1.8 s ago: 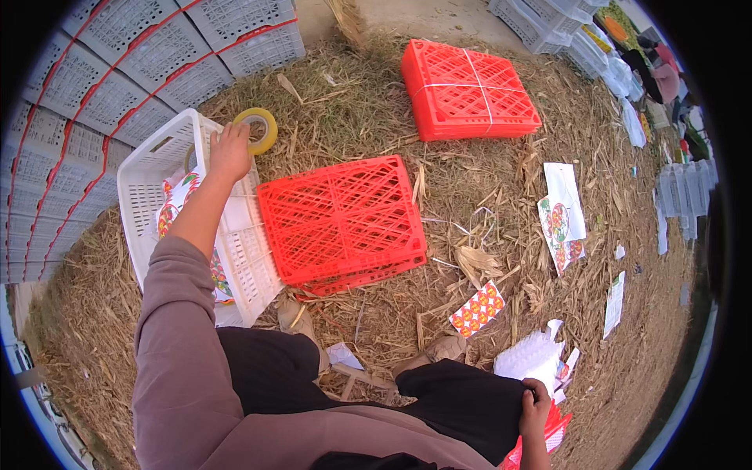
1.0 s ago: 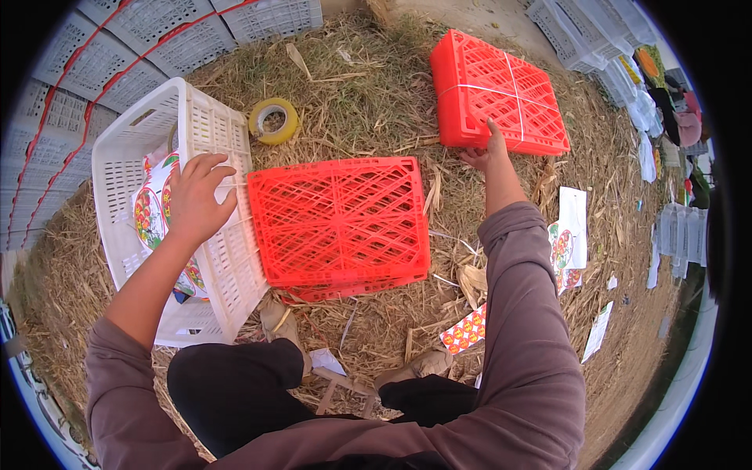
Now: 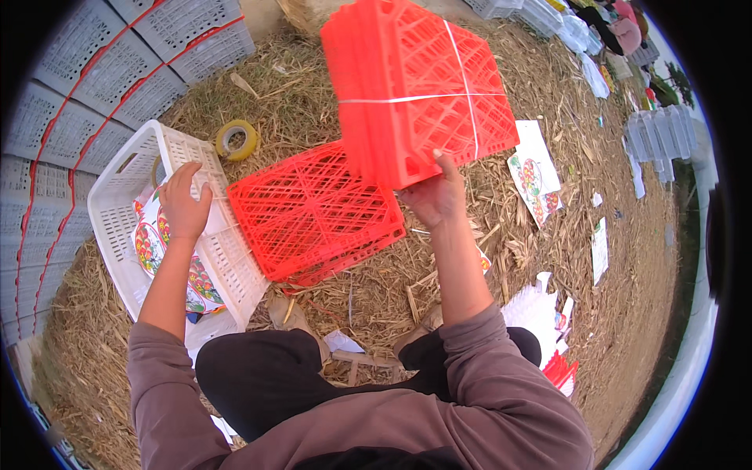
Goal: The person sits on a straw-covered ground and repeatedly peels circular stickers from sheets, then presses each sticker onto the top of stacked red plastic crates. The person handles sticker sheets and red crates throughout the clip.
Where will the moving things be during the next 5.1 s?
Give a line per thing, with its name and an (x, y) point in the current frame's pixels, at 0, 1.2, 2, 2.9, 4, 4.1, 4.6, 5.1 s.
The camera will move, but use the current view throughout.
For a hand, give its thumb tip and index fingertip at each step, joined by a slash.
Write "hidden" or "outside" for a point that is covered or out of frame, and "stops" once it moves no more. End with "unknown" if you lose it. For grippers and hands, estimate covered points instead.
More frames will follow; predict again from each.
stack of red plastic crate lids: (421, 96) (340, 207) (323, 199) stops
single red plastic crate lid: (447, 94) (344, 208) (328, 194) stops
sheet with four round fruit stickers: (532, 188) (528, 180) (523, 181) hidden (291, 428) (256, 439) (98, 301) (173, 303)
mostly peeled white sticker sheet: (537, 153) (537, 153) (531, 154) (535, 186) (311, 299) (378, 261) (474, 274) (414, 293)
white binding strap: (466, 95) (338, 219) (328, 211) stops
left hand: (205, 187)/(198, 166) (334, 223)/(322, 190) (332, 226)/(319, 193) (348, 223)/(342, 190) (352, 408)/(360, 379) (305, 392)/(308, 366) (105, 312)/(99, 303) (183, 265)/(167, 225)
right hand: (436, 152)/(416, 145) (517, 196)/(532, 182) (527, 198)/(527, 198) (540, 207)/(538, 203) (385, 383)/(383, 377) (434, 347)/(427, 341) (535, 298)/(529, 291) (433, 323)/(432, 313)

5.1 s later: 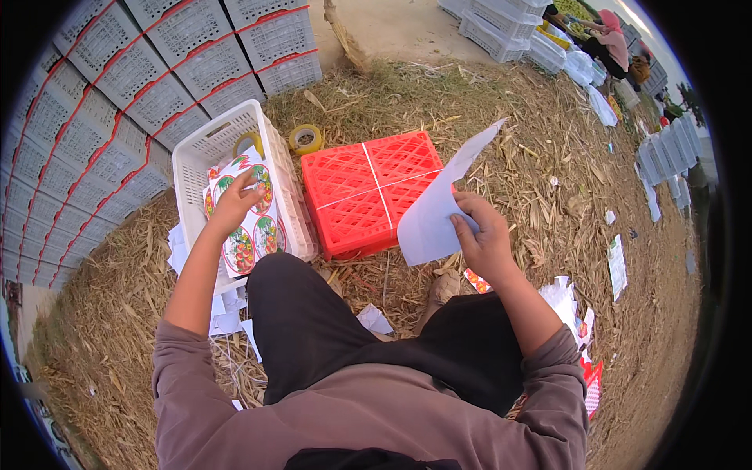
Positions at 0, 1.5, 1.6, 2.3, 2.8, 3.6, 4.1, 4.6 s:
mostly peeled white sticker sheet: (441, 206) (283, 192) stops
small red and blue lighter: hidden hidden hidden hidden hidden (502, 430) (526, 238) (437, 186)
left hand: (262, 193)/(251, 170) (500, 363)/(522, 341) (504, 374)/(523, 351) (524, 388)/(525, 373) (522, 390)/(520, 380) (411, 280)/(416, 259) (382, 212)/(370, 182) (376, 226)/(361, 195)
right hand: (455, 219)/(454, 209) (506, 374)/(512, 364) (506, 382)/(511, 373) (483, 425)/(497, 401) (492, 417)/(493, 394) (508, 430)/(505, 427) (523, 248)/(523, 238) (437, 178)/(438, 195)

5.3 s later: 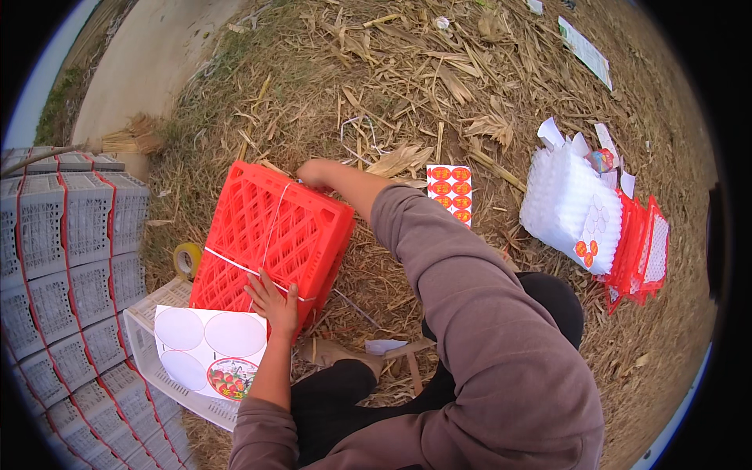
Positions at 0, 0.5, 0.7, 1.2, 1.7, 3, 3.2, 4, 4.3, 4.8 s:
mostly peeled white sticker sheet: (210, 350) (210, 350) (210, 350) (210, 350) (210, 350) (210, 350) (210, 350) (210, 350) (219, 357) (202, 423)
round fruit sticker: (234, 378) (234, 378) (234, 378) (234, 378) (234, 378) (234, 378) (234, 378) (234, 378) (249, 379) (194, 451)
small red and blue lighter: hidden hidden hidden (372, 202) (325, 301) (328, 313) (352, 329) (596, 239) hidden hidden
white binding strap: (260, 273) (260, 273) (260, 273) (260, 273) (260, 273) (251, 276) (250, 286) (164, 292) (204, 324) (204, 324)
right hand: (309, 186)/(311, 189) (307, 186)/(310, 190) (307, 185)/(311, 190) (359, 183)/(363, 210) (323, 290)/(324, 307) (323, 300)/(325, 321) (346, 328)/(364, 337) (583, 252)/(580, 251) (545, 386)/(547, 370) (522, 428)/(522, 418)

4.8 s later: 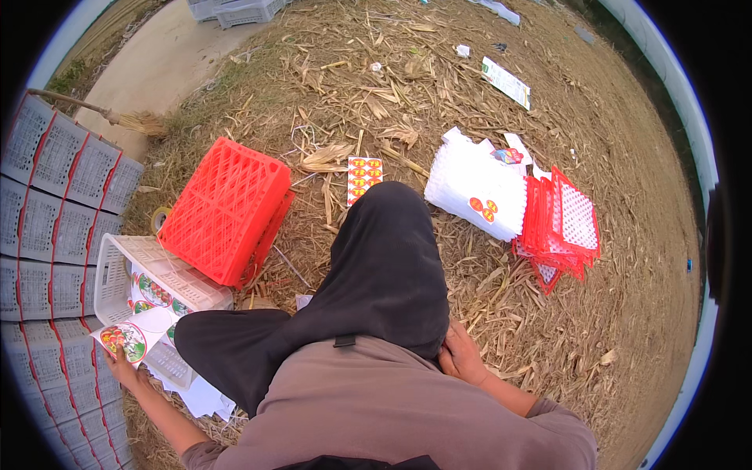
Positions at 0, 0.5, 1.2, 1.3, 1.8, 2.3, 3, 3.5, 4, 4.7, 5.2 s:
mostly peeled white sticker sheet: (139, 330) (197, 207) (254, 242) (252, 245) (273, 251) (276, 306) (273, 269) (254, 259) (253, 274) (241, 278) (266, 286)
round fruit sticker: (122, 342) (196, 228) (231, 282) (230, 284) (251, 285) (261, 316) (236, 257) (211, 264) (225, 261) (213, 284) (222, 274)
left hand: (119, 341)/(107, 338) (180, 234)/(172, 211) (217, 288)/(217, 267) (215, 292)/(216, 270) (237, 291)/(239, 272) (267, 309)/(264, 300) (247, 279)/(246, 269) (226, 283)/(228, 274) (227, 290)/(230, 284) (248, 295)/(245, 292) (244, 295)/(240, 286)
right hand: (442, 345)/(436, 326) (438, 344)/(440, 311) (446, 323)/(448, 303) (443, 312)/(446, 293) (453, 302)/(455, 288) (403, 260)/(377, 232) (252, 237)/(236, 221) (248, 267)/(212, 230) (232, 227)/(239, 227) (247, 282)/(232, 280) (240, 252)/(240, 257)

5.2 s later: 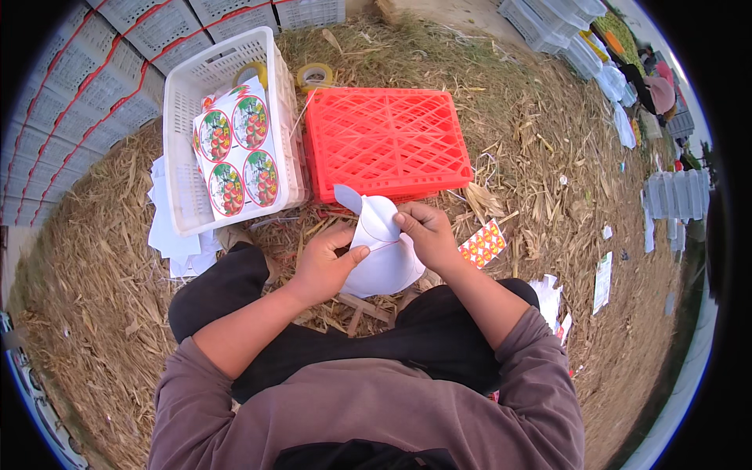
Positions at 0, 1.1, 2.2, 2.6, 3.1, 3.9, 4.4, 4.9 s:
single red plastic crate lid: (389, 139) (389, 139) (509, 105) (506, 176) (513, 182) stops
sheet with four round fruit stickers: (237, 156) (237, 156) (237, 156) (237, 156) (237, 156) (237, 156) (237, 156) (253, 139)
mostly peeled white sticker sheet: (378, 256) (378, 270) (378, 279) (378, 278) (229, 181) (162, 220) stops
round fruit sticker: (374, 217) (383, 134) (501, 101) (506, 173) stops
left hand: (364, 251)/(368, 238) (372, 285)/(381, 271) (371, 279)/(383, 267) (372, 273)/(381, 262) (173, 187)/(176, 160) (183, 198)/(174, 187) (234, 183)/(217, 184) (282, 172)/(278, 149)
right hand: (398, 213)/(392, 215) (371, 155)/(376, 125) (520, 139)/(520, 125) (502, 193)/(505, 192) (443, 231)/(434, 221) (443, 237)/(438, 218) (449, 234)/(445, 218) (448, 232)/(444, 216)

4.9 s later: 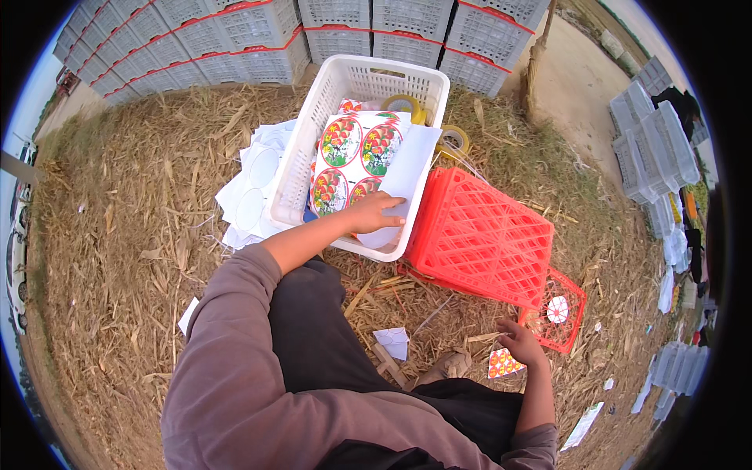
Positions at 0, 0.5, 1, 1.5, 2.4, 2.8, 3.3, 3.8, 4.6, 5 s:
bunch of fruit sticker sheets: (355, 162) (359, 173) (371, 179) (377, 175) (371, 178) (246, 30) (522, 328) (525, 308) (489, 319) (498, 313)
left hand: (394, 218)/(398, 193) (346, 184)/(319, 169) (348, 183)/(334, 168) (361, 184)/(352, 172) (348, 183)/(342, 174) (247, 80)/(245, 73) (481, 300)/(484, 292) (470, 314)/(472, 306) (465, 332)/(480, 321) (471, 332)/(485, 322)
right hand: (498, 339)/(500, 323) (497, 341)/(498, 325) (497, 340)/(498, 323) (496, 337)/(497, 321) (496, 336)/(498, 318) (499, 328)/(499, 308) (562, 314)/(548, 292) (584, 309)/(588, 296) (475, 330)/(483, 316) (481, 328)/(486, 317)

